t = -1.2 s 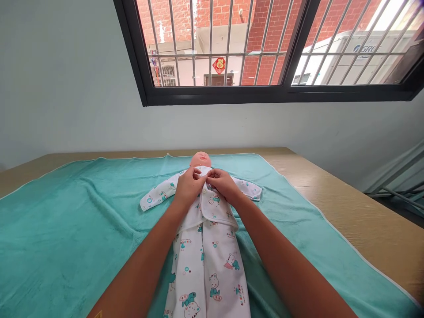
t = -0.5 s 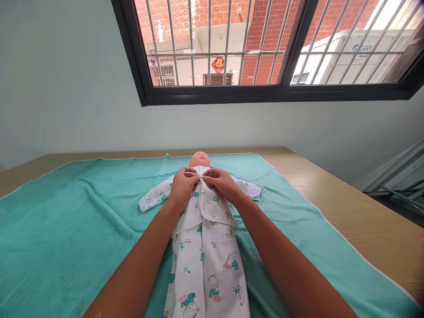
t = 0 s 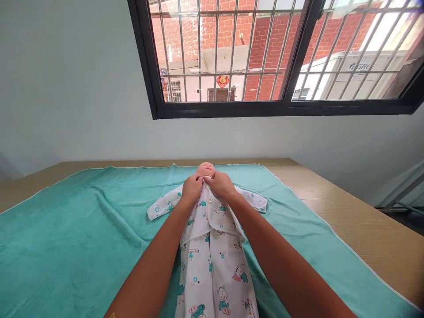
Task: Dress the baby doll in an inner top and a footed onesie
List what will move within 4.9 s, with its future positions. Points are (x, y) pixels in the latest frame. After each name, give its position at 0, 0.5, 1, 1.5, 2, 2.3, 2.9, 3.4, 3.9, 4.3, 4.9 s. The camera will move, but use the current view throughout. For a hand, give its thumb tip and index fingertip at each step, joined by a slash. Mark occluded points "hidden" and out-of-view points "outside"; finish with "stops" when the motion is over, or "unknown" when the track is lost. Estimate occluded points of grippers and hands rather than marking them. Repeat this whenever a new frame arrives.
left hand: (201, 179)/(205, 181) (206, 177)/(206, 180) (207, 176)/(208, 177) (208, 176)/(207, 177) (207, 176)/(204, 175) (206, 175)/(204, 174) (207, 174)/(206, 174) (207, 177)/(204, 174) (206, 178)/(202, 173) stops

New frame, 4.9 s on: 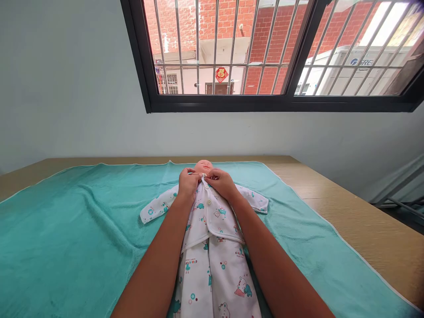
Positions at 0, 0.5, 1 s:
left hand: (203, 175)/(196, 171) (200, 181)/(204, 176) (207, 218)/(207, 199)
right hand: (207, 178)/(208, 182) (212, 179)/(205, 176) (213, 242)/(204, 215)

